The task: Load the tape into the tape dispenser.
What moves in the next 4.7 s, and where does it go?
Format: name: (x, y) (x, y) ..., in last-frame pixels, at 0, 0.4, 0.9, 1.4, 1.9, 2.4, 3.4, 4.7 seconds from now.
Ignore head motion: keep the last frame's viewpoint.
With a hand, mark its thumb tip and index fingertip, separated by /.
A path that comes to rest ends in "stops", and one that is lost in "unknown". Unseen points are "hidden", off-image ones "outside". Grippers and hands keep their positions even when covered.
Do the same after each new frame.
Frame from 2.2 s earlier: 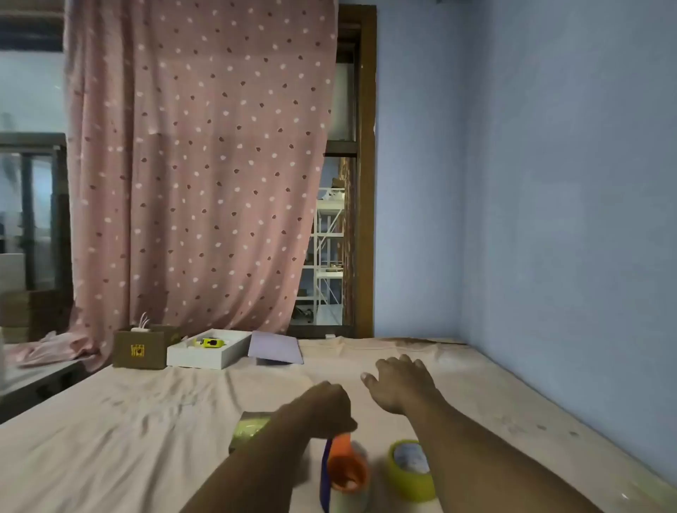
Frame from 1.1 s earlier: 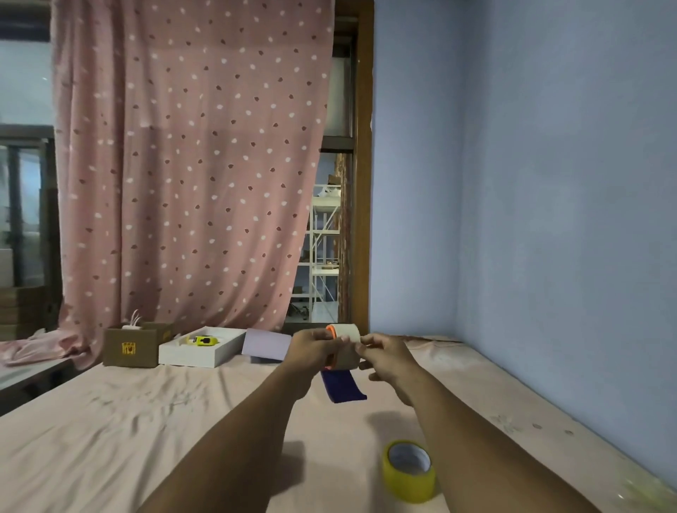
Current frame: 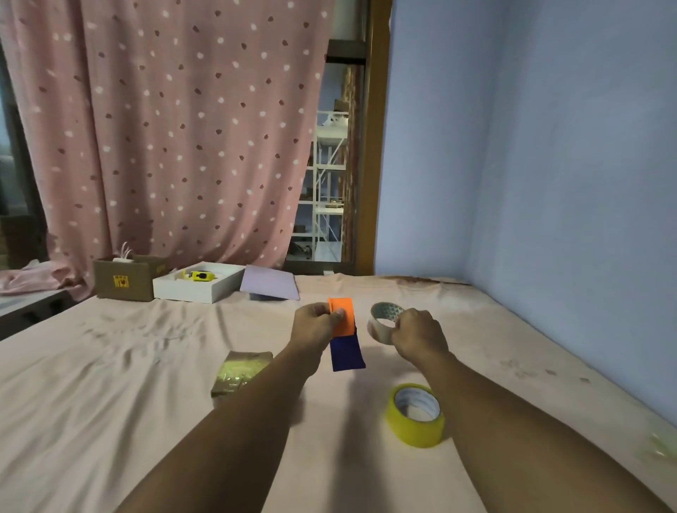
blue and orange tape dispenser: (344, 333) (341, 352) (337, 370) (338, 386) (333, 390) (333, 399) (340, 394) (349, 400)
off-white tape roll with patterned core: (386, 323) (392, 353) stops
yellow tape roll: (416, 415) (416, 415) (416, 418) (393, 376) (358, 383) (341, 395) (342, 402) (342, 401)
left hand: (341, 309)/(343, 315) (340, 331)/(337, 342) (337, 347)/(328, 355) (327, 360)/(328, 365) (329, 343)/(322, 365) (346, 381)/(337, 395) (337, 423)/(339, 417) (344, 388)/(324, 403)
right hand: (390, 326)/(403, 328) (394, 361)/(407, 355) (386, 418)/(417, 410) (388, 365)/(404, 376) (358, 372)/(363, 382) (342, 371)/(349, 385) (347, 368)/(356, 373) (350, 365)/(350, 355)

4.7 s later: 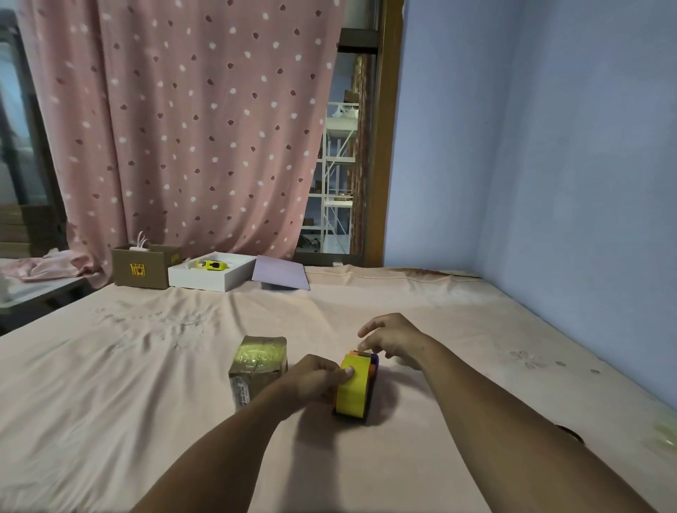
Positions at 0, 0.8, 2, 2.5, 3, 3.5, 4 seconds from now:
blue and orange tape dispenser: (361, 383) (366, 388) (364, 403) (361, 400) (363, 405) (367, 403) (367, 373)
yellow tape roll: (353, 385) (355, 386) (355, 403) (354, 405) (351, 411) (351, 393) (349, 364)
left hand: (355, 372)/(336, 385) (362, 384)/(359, 388) (368, 398)/(366, 403) (367, 389)/(367, 403) (368, 396)/(360, 411) (360, 371)/(362, 384) (356, 338)/(364, 353)
right hand: (362, 351)/(361, 341) (367, 352)/(365, 349) (372, 372)/(374, 372) (378, 364)/(379, 363) (391, 376)/(388, 375) (391, 365)/(389, 359) (412, 361)/(403, 346)

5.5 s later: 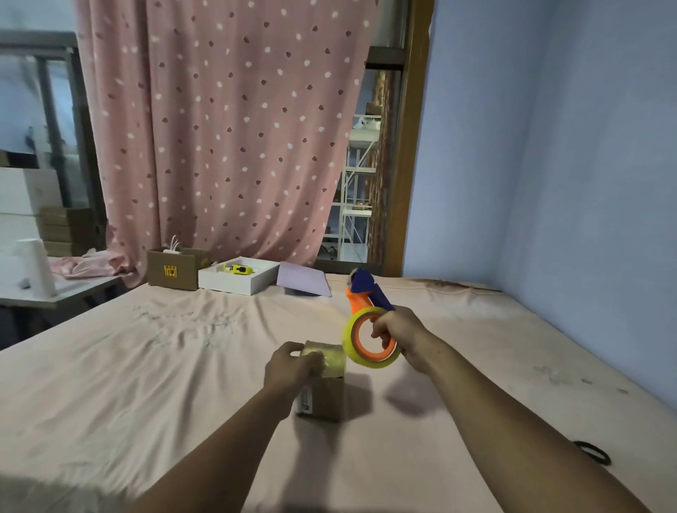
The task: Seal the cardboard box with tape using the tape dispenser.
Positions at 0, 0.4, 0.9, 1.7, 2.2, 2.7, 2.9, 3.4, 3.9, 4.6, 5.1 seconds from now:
blue and orange tape dispenser: (367, 309) (394, 323) (388, 327) (385, 336) (396, 336) (397, 342) (394, 343) (396, 345) stops
yellow tape roll: (372, 337) (409, 347) (414, 345) (413, 350) (421, 351) (423, 356) (421, 357) (422, 361) stops
small taped cardboard box: (322, 381) (379, 391) stops
left hand: (321, 357)/(311, 352) (360, 347)/(356, 353) (348, 315)/(345, 330) (320, 350)/(331, 355) (325, 345)/(338, 352) (328, 355)/(338, 361) (325, 359)/(336, 364) (342, 370)/(339, 368) (335, 361)/(341, 361) (346, 346)/(357, 353) (350, 340)/(373, 359)
right hand: (374, 336)/(372, 326) (402, 337)/(396, 312) (398, 344)/(384, 306) (395, 353)/(380, 315) (408, 350)/(390, 315) (408, 357)/(392, 320) (404, 357)/(388, 321) (404, 357)/(390, 326) (403, 357)/(389, 325) (403, 360)/(390, 324) (411, 360)/(395, 328)

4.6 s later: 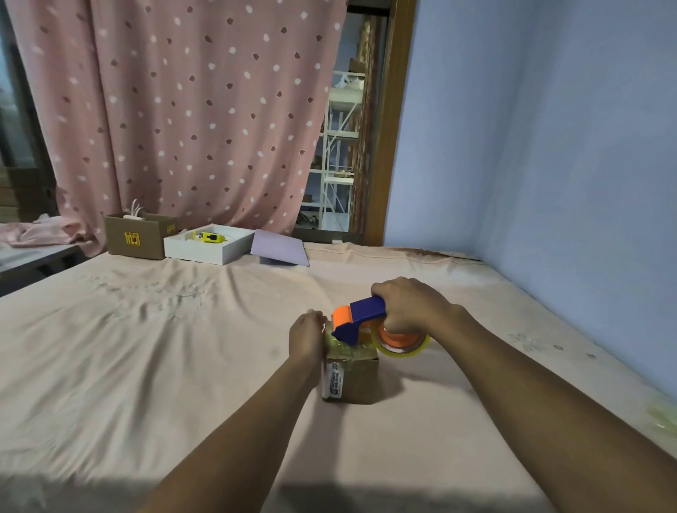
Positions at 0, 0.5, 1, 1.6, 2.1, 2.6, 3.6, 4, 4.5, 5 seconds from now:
blue and orange tape dispenser: (372, 317) (375, 318) (411, 320) (423, 336) (423, 343) (418, 344) (418, 356) (418, 358) (431, 355) (418, 359)
yellow tape roll: (400, 333) (402, 335) (436, 340) (452, 354) (450, 366) (448, 362) (444, 383) (447, 386) (459, 387) (452, 388)
left hand: (321, 317)/(332, 325) (325, 312)/(349, 330) (332, 313)/(339, 332) (349, 331)/(357, 311) (378, 319)/(371, 319) (376, 333)/(373, 335) (379, 333)/(373, 335) (380, 337)/(373, 330) (380, 336)/(376, 338) (379, 336)/(371, 335)
right hand: (380, 331)/(367, 294) (388, 331)/(373, 298) (424, 333)/(409, 302) (433, 346)/(419, 315) (441, 356)/(425, 328) (431, 349)/(415, 323) (426, 381)/(414, 347) (429, 372)/(411, 344) (445, 364)/(420, 332) (433, 367)/(417, 344)

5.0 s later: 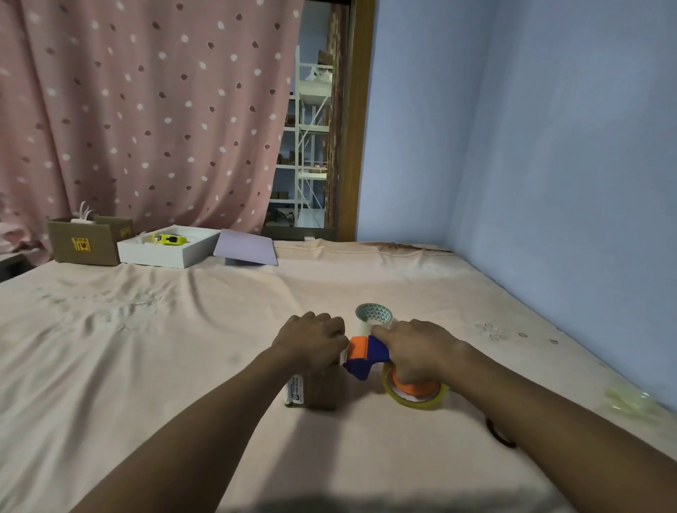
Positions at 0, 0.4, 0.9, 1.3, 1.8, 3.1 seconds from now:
blue and orange tape dispenser: (381, 358) (371, 341) (410, 316) (392, 330) (395, 364) (397, 363)
yellow tape roll: (415, 385) (410, 347) (453, 322) (412, 361) (383, 389) (390, 380)
small taped cardboard box: (313, 380) (314, 381) (313, 380) (313, 377) (316, 371) (306, 363)
left hand: (340, 336)/(334, 335) (338, 345)/(334, 338) (346, 336)/(335, 340) (346, 348)/(341, 335) (341, 308)/(340, 312) (284, 313)/(267, 307)
right hand: (396, 365)/(379, 342) (384, 335)/(372, 319) (418, 311)/(418, 299) (411, 348)/(406, 341) (392, 391)/(402, 378) (313, 296)/(318, 313)

